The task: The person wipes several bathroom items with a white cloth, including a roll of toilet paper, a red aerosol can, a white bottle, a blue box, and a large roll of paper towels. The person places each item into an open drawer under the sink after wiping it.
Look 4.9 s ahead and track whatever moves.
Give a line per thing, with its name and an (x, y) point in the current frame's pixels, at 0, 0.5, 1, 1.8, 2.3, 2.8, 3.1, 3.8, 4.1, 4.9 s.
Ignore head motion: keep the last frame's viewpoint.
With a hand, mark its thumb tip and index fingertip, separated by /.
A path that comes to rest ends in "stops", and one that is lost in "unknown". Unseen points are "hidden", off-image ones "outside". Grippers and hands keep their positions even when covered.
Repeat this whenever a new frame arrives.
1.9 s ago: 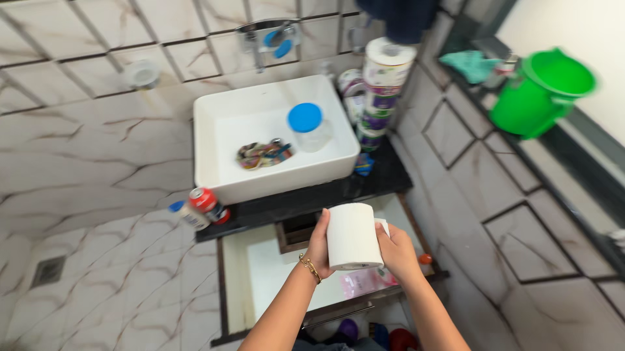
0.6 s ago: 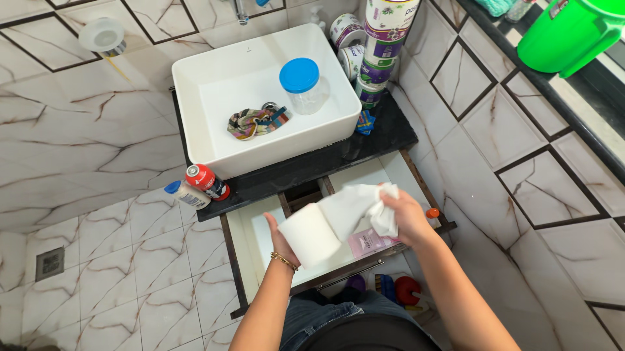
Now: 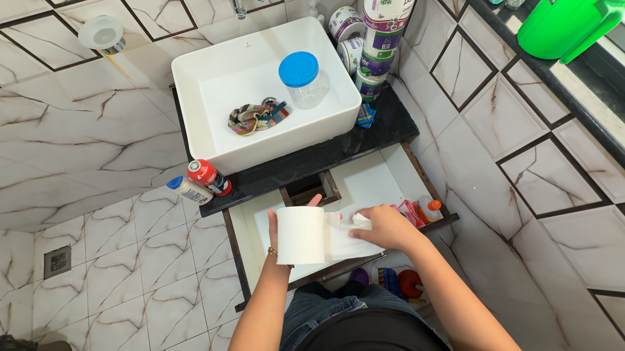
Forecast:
white toilet paper roll: (301, 235) (305, 232) (298, 231) (309, 231) (270, 219) (312, 208) (309, 206) (535, 122) outside (616, 93)
crumpled white tissue: (352, 226) (364, 215) (359, 215) (350, 227) (401, 208) (362, 218) (367, 228) (564, 165) outside (424, 170)
left hand: (266, 213)/(315, 199) (273, 218)/(309, 211) (262, 218)/(307, 204) (287, 218)/(321, 199) (242, 210)/(279, 190) (281, 193)/(325, 174) (278, 193)/(322, 174) (523, 156)/(531, 94) (587, 133)/(620, 54) (374, 164)/(367, 152)
right hand: (355, 239)/(357, 221) (362, 218)/(367, 208) (369, 213)/(355, 194) (345, 222)/(350, 227) (398, 197)/(397, 203) (350, 219)/(343, 199) (357, 223)/(353, 221) (517, 160)/(572, 126) (601, 119)/outside (440, 156)/(428, 140)

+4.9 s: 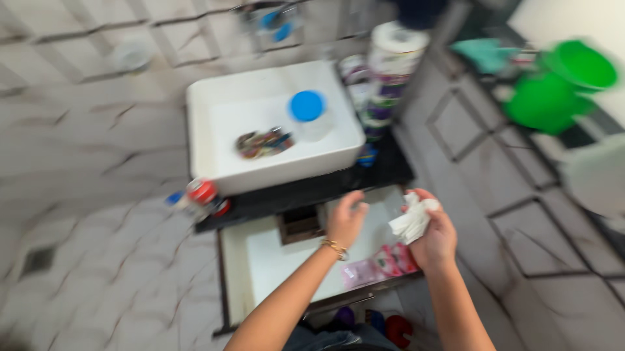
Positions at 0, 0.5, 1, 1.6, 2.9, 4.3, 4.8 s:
crumpled white tissue: (412, 219) (270, 240) (295, 249) (265, 229) (304, 257) hidden hidden
red aerosol can: (207, 197) (185, 191) (217, 203) (230, 255) (222, 254) (191, 230) (220, 229)
left hand: (365, 205)/(360, 192) (214, 193)/(180, 192) (241, 211)/(227, 192) (251, 233)/(262, 212) (235, 233)/(231, 179) (192, 209)/(218, 198) (241, 214)/(258, 195)
right hand: (428, 209)/(418, 190) (270, 229)/(265, 219) (298, 237)/(295, 226) (261, 226)/(261, 202) (290, 229)/(277, 235) (271, 256)/(268, 250) (284, 242)/(268, 240)

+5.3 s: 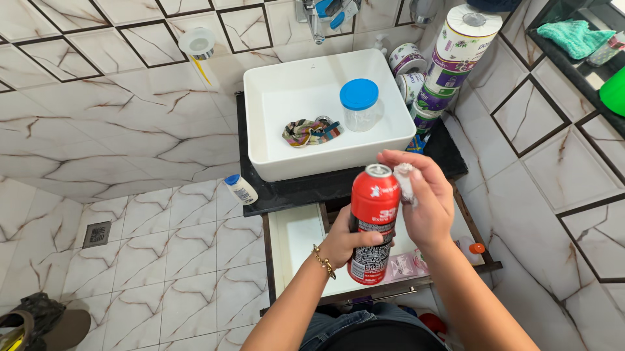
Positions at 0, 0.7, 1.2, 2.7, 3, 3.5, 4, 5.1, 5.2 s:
red aerosol can: (373, 224) (397, 216) (402, 207) (332, 179) (356, 183) (351, 205) (382, 238) (441, 218) (439, 220)
left hand: (380, 238)/(388, 214) (386, 241)/(373, 198) (398, 260)/(368, 196) (363, 212)/(333, 180) (376, 217)/(344, 178) (367, 234)/(348, 193) (366, 267)/(370, 236) (442, 244)/(439, 219) (443, 247)/(437, 223)
right hand: (413, 171)/(396, 153) (421, 169)/(406, 181) (411, 197)/(406, 175) (373, 196)/(345, 205) (380, 202)/(352, 210) (389, 194)/(390, 200) (389, 247)/(389, 217) (443, 219)/(451, 207) (441, 222)/(449, 213)

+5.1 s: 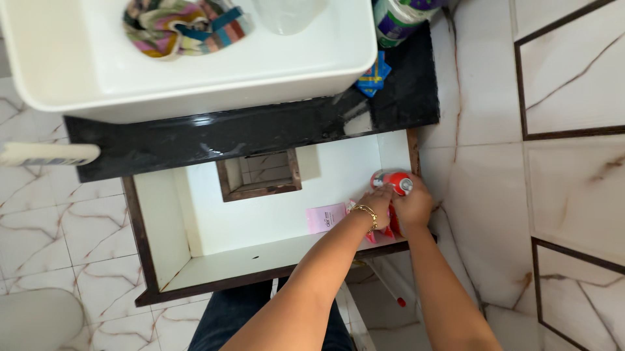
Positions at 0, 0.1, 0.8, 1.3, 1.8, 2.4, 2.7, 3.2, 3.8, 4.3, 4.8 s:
crumpled white tissue: hidden hidden hidden (255, 226) (257, 261) (163, 308) (170, 315) (191, 320) hidden hidden hidden
red aerosol can: (393, 182) (390, 181) (388, 192) (392, 195) stops
white bottle with blue cap: (49, 154) (49, 154) (49, 154) (49, 154) (51, 167) (97, 294) (91, 335) outside outside outside outside
left hand: (384, 216)/(390, 181) (384, 219)/(386, 183) (346, 227)/(352, 204) (129, 187)/(81, 193) (54, 165)/(23, 161) (17, 290)/(30, 278) (17, 315)/(24, 308) outside/(83, 279) (52, 323)/(194, 300) outside/(86, 304) outside/(176, 350)
right hand: (394, 187)/(408, 172) (390, 188)/(404, 174) (396, 199)/(401, 192) (245, 208)/(250, 225) (250, 240)/(252, 257) (169, 311)/(163, 292) (181, 311)/(166, 308) (202, 312)/(191, 309) outside (224, 293)/(195, 291) (258, 298)/(268, 297)

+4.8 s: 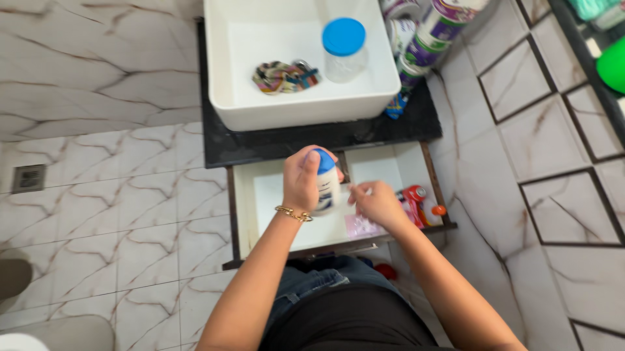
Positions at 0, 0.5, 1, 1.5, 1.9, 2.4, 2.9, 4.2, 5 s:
crumpled white tissue: hidden (402, 179) hidden hidden hidden hidden hidden (328, 200) (345, 195)
white bottle with blue cap: (325, 181) (386, 183) (400, 184) (391, 192) (397, 194) (402, 198) stops
blue Alfa box: (396, 106) (396, 106) (396, 106) (396, 106) (396, 106) (396, 106) (400, 114) (322, 170) (330, 173)
left hand: (313, 154)/(333, 163) (372, 166)/(372, 159) (335, 195)/(329, 198) (326, 212)/(321, 213) (335, 209)/(329, 208) (342, 193)/(340, 194) (328, 204)/(326, 206) (301, 165)/(326, 159) (311, 169)/(331, 170)
right hand: (349, 190)/(350, 201) (379, 188)/(386, 174) (402, 179)/(412, 175) (397, 193)/(404, 190) (399, 185)/(407, 180) (400, 120)/(415, 116) (396, 115)/(403, 122) (339, 194)/(327, 183) (339, 183)/(329, 183)

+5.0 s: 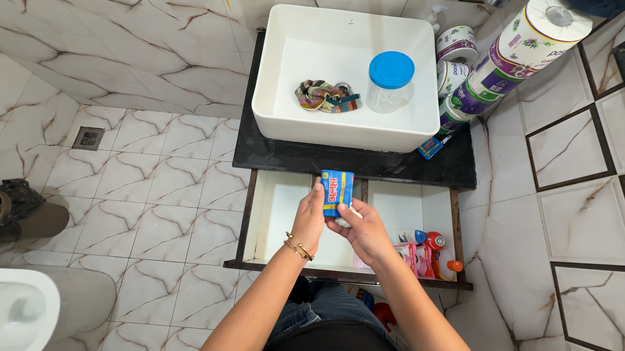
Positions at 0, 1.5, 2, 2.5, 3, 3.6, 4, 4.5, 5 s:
crumpled white tissue: (346, 218) hidden (348, 196) (353, 189) (358, 181) (361, 184) (367, 188) (370, 182) hidden
blue Alfa box: (337, 192) (324, 204) (331, 195) (340, 198) (343, 195) (334, 189) (341, 191) (342, 190) (352, 203)
left hand: (317, 184)/(339, 189) (308, 179)/(347, 181) (309, 177)/(330, 168) (320, 181)/(336, 187) (319, 192)/(327, 185) (314, 195)/(316, 186) (323, 199)/(327, 193) (332, 202)/(332, 194) (357, 228)/(344, 184)
right hand: (342, 204)/(333, 202) (330, 208)/(324, 191) (356, 182)/(337, 183) (357, 179)/(349, 210) (348, 183)/(348, 177) (360, 181)/(347, 186) (348, 182)/(348, 194) (381, 177)/(351, 179) (355, 184)/(352, 201)

